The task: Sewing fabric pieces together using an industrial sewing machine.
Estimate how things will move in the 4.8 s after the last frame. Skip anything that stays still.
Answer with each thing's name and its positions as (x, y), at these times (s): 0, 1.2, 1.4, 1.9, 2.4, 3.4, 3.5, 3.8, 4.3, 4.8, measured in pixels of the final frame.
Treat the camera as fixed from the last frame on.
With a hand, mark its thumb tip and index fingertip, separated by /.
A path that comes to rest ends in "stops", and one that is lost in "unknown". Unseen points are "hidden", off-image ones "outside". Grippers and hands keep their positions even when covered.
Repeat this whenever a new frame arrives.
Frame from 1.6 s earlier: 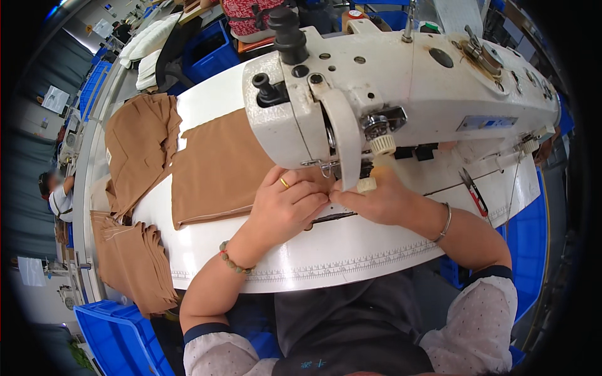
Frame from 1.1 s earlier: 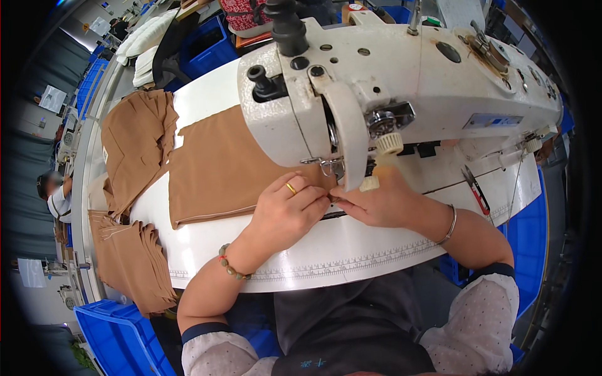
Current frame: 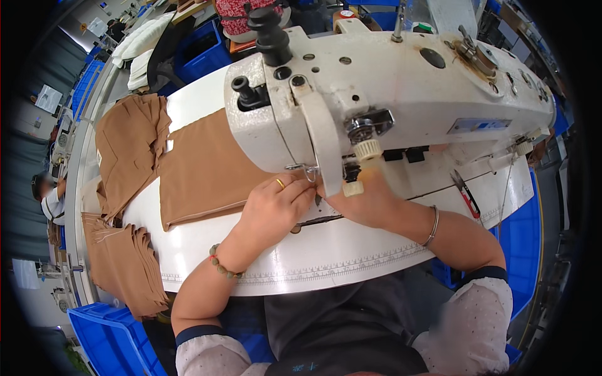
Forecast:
brown fabric garment piece: (214, 171) (212, 172) (209, 170) (208, 164) (206, 157) (267, 276) (270, 268) (280, 274) (278, 288) (282, 310)
left hand: (301, 202)/(310, 189) (295, 200)/(306, 185) (291, 190)/(299, 179) (294, 182)/(303, 171) (271, 182)/(266, 176) (207, 287)/(206, 277) (236, 289)/(225, 268) (277, 261)/(264, 243) (243, 261)/(236, 257) (264, 278)/(261, 269)
right hand: (327, 193)/(330, 191) (337, 192)/(337, 190) (335, 191)/(331, 188) (337, 192)/(338, 190) (338, 194)/(339, 191) (338, 278)/(319, 270) (336, 287)/(323, 276) (328, 297)/(322, 279) (299, 259)/(310, 243) (324, 281)/(317, 252)

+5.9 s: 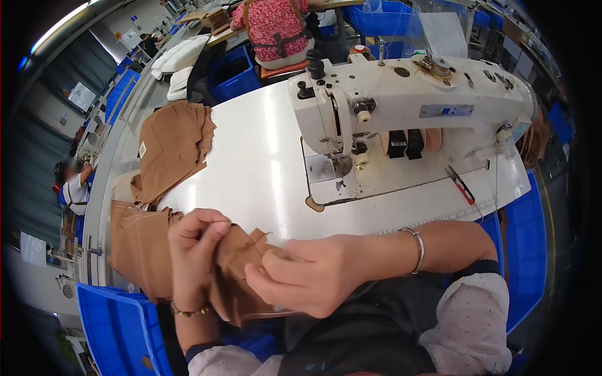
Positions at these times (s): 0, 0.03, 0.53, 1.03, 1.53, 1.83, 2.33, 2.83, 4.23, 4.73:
brown fabric garment piece: (240, 271) (232, 266) (275, 196) (279, 192) (280, 188) (280, 184) (274, 176) (269, 188) (255, 171) (265, 176)
left hand: (230, 222)/(230, 222) (219, 213)/(221, 213) (325, 177)/(323, 175) (325, 169)/(322, 157) (319, 159)/(321, 149) (311, 180)/(312, 159) (321, 201)/(324, 191) (319, 203)/(329, 181) (315, 171)/(314, 170) (227, 142)/(223, 140)
right hand: (289, 283)/(277, 267) (279, 277)/(270, 259) (338, 227)/(342, 223) (342, 219)/(343, 210) (342, 211)/(343, 203) (343, 209)/(345, 203) (343, 205)/(344, 200) (345, 223)/(341, 209) (341, 198)/(344, 194) (341, 198)/(338, 186)

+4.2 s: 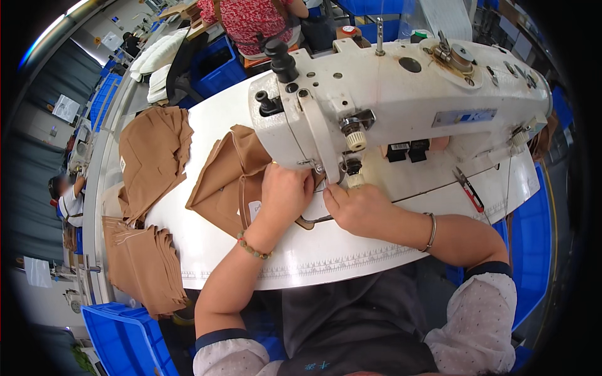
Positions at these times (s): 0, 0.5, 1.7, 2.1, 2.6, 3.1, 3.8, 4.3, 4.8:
brown fabric garment piece: (240, 180) (253, 180) (241, 201) (274, 244) (276, 251) (277, 250) (189, 290) (272, 222) (274, 219)
left hand: (307, 176)/(306, 175) (209, 147)/(205, 145) (257, 212)/(258, 212) (272, 245)/(274, 245) (242, 239)/(235, 243) (255, 240)/(255, 237) (170, 230)/(168, 226) (315, 183)/(313, 172) (322, 171)/(315, 155)
right hand: (337, 206)/(340, 201) (337, 206)/(333, 192) (320, 219)/(317, 206) (293, 244)/(290, 238) (312, 251)/(320, 248) (312, 249)/(314, 246) (253, 299)/(247, 289) (337, 235)/(343, 232) (338, 227)/(345, 226)

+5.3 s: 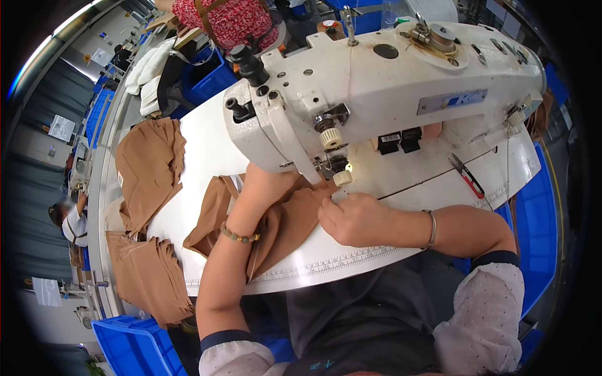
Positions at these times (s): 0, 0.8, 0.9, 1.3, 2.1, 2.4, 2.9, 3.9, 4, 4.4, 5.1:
brown fabric garment piece: (268, 218) (236, 211) (235, 207) (227, 195) (234, 228) (247, 248) (269, 249) (326, 227) (339, 235) (555, 224) hidden
left hand: (302, 167)/(300, 153) (311, 195)/(315, 174) (310, 189)/(313, 170) (303, 171)/(300, 165) (297, 210)/(294, 190) (172, 276)/(158, 267) (190, 268)/(192, 256) (240, 229)/(216, 214) (232, 230)/(209, 217) (227, 228)/(217, 219) (242, 233)/(235, 239)
right hand: (335, 220)/(337, 214) (335, 212)/(332, 200) (333, 207)/(334, 197) (332, 202)/(334, 196) (339, 215)/(335, 208) (316, 239)/(309, 234) (341, 209)/(328, 197) (333, 277)/(322, 254) (341, 281)/(330, 264) (550, 257)/(555, 237) (469, 219)/(465, 208)

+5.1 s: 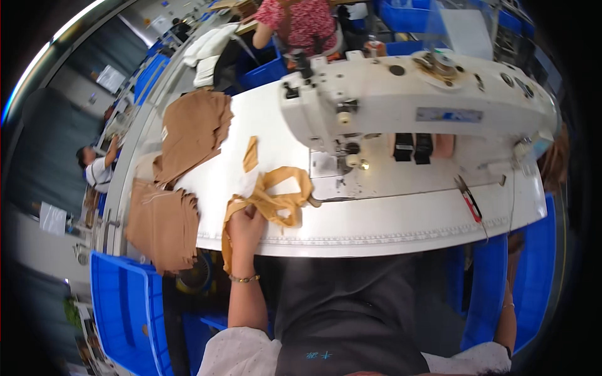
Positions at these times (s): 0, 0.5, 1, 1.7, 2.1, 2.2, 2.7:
bunch of yellow fabric strips: (268, 196) (279, 198) (263, 186) (289, 259) (368, 291) (396, 292) (483, 293)
left hand: (266, 201)/(258, 205) (283, 206)/(270, 206) (251, 182)/(253, 181) (297, 295)/(304, 286) (312, 238)/(329, 260) (332, 229)/(352, 253) (411, 283)/(408, 284)
right hand: (471, 251)/(469, 240) (519, 252)/(520, 254) (350, 239)/(351, 237) (294, 287)/(291, 222) (406, 325)/(410, 321) (433, 334)/(433, 330) (542, 294)/(535, 290)

